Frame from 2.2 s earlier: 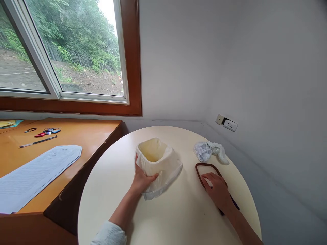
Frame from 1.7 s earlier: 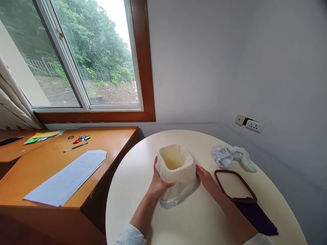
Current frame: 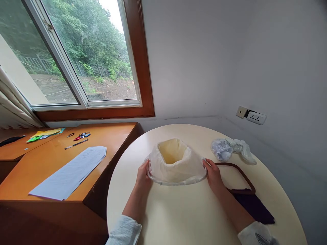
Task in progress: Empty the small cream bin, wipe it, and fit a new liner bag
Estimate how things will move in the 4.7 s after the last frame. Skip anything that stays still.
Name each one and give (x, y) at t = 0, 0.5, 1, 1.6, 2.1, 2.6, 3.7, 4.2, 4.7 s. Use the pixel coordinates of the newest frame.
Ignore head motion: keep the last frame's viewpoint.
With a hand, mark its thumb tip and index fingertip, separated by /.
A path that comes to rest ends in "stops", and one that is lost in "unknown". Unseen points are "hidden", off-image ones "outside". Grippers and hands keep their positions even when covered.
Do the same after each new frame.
empty white liner bag: (177, 167) (177, 171) (176, 152) (174, 150) (173, 147) (175, 147) (172, 193) (172, 190) hidden
left hand: (152, 159)/(154, 160) (163, 162)/(163, 159) (152, 153)/(152, 141) (142, 151)/(144, 140) (151, 141)/(151, 133) (130, 155)/(136, 145) (169, 214)/(177, 204) (179, 215)/(178, 210) unknown
right hand: (203, 161)/(202, 161) (197, 160)/(196, 160) (208, 143)/(206, 142) (210, 144)/(209, 145) (197, 131)/(196, 131) (227, 143)/(226, 140) (189, 238)/(181, 243) (189, 221)/(183, 223) (195, 161)/(191, 156)

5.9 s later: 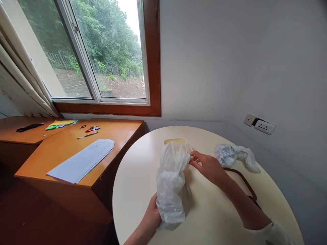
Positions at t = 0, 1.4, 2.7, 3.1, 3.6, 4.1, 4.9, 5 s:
small cream bin: (181, 148) (201, 143) (196, 145) stops
empty white liner bag: (172, 182) (177, 175) (174, 189) (177, 188) (177, 193) stops
left hand: (175, 204)/(173, 199) (172, 198)/(174, 192) (139, 176)/(145, 165) (178, 200)/(177, 164) (170, 184)/(169, 168) (159, 178)/(160, 167) (169, 221)/(172, 184) (168, 220)/(172, 183)
right hand: (191, 161)/(190, 159) (206, 144)/(206, 140) (239, 211)/(233, 205) (190, 181)/(188, 166) (185, 186)/(186, 173) (190, 186)/(188, 174) (185, 228)/(179, 199) (188, 227)/(181, 200)

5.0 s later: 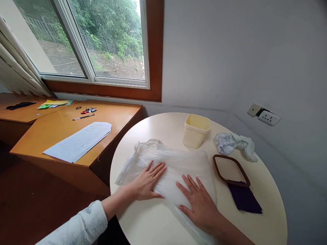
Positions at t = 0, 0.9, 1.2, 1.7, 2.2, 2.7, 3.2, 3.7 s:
empty white liner bag: (172, 175) (172, 176) (173, 177) (175, 176) (168, 176) (171, 165) (175, 164) (176, 157)
left hand: (163, 200)/(168, 167) (145, 182)/(155, 165) (153, 185)/(164, 156) (168, 192)/(174, 155) (163, 172)/(167, 167) (153, 160)/(160, 161) (145, 154)/(147, 153) (141, 139)/(143, 139)
right hand: (181, 206)/(177, 183) (188, 203)/(183, 185) (192, 184)/(186, 178) (175, 154)/(177, 152) (164, 192)/(168, 168) (194, 171)/(188, 170) (213, 178)/(205, 179) (214, 178)/(209, 175)

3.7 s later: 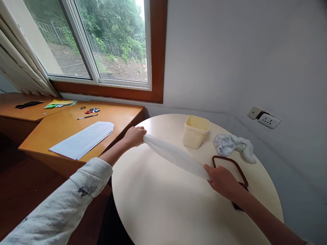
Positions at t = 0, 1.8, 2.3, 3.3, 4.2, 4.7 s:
small cream bin: (196, 132) (196, 132) (196, 132) (196, 132) (189, 135) (177, 142)
empty white liner bag: (176, 156) (145, 140) (145, 146) (147, 131) (147, 137) (147, 137)
white bag filled with trash: (229, 145) (229, 145) (229, 145) (229, 145) (223, 141) (217, 123)
left hand: (143, 139)/(144, 138) (137, 154)/(126, 143) (135, 163)/(142, 147) (150, 144)/(154, 138) (189, 134)/(187, 134) (174, 142)/(174, 144)
right hand: (212, 177)/(207, 175) (164, 122)/(162, 110) (156, 133)/(155, 130) (198, 140)/(193, 135) (235, 134)/(232, 131) (230, 111)/(227, 110)

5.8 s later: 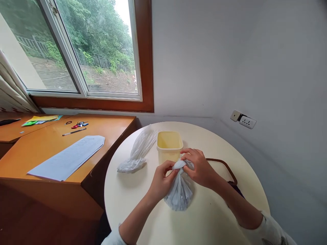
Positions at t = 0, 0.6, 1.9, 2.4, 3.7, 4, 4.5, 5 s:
white bag filled with trash: (179, 189) (179, 198) (179, 195) (179, 195) (177, 192) (177, 192) (179, 189) (179, 186)
left hand: (180, 168)/(182, 169) (179, 175)/(176, 176) (174, 172)/(172, 172) (173, 170)/(170, 172) (170, 168)/(168, 170) (168, 168)/(166, 170) (163, 168)/(162, 169) (162, 170)/(159, 172)
right hand: (185, 165)/(181, 164) (180, 170)/(175, 169) (178, 168)/(177, 170) (178, 170)/(178, 173) (176, 174)/(182, 167) (181, 176)/(177, 171) (191, 164)/(192, 166) (202, 163)/(203, 157)

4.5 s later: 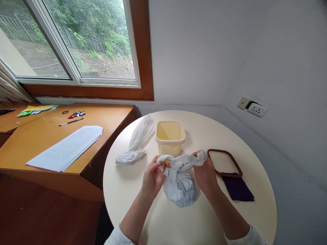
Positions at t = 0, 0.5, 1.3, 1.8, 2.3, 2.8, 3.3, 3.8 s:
white bag filled with trash: (180, 183) (181, 180) (175, 190) (170, 187) (182, 175) (184, 178) (183, 179) (188, 170)
left hand: (162, 162)/(161, 163) (161, 164)/(157, 166) (158, 152)/(165, 147) (151, 148)/(151, 153) (142, 154)/(144, 159) (138, 185)/(145, 168) (142, 167)/(142, 173) (137, 164)/(135, 169)
right hand: (193, 158)/(195, 159) (207, 156)/(208, 150) (184, 180)/(181, 174) (184, 210)/(179, 173) (205, 187)/(201, 163) (207, 182)/(203, 164) (210, 167)/(208, 168) (223, 153)/(221, 152)

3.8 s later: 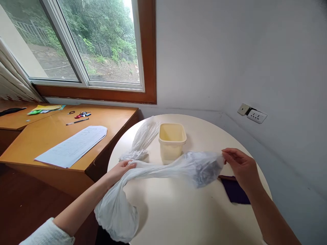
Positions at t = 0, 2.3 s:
right hand: (221, 154)/(220, 153) (178, 157)/(175, 140)

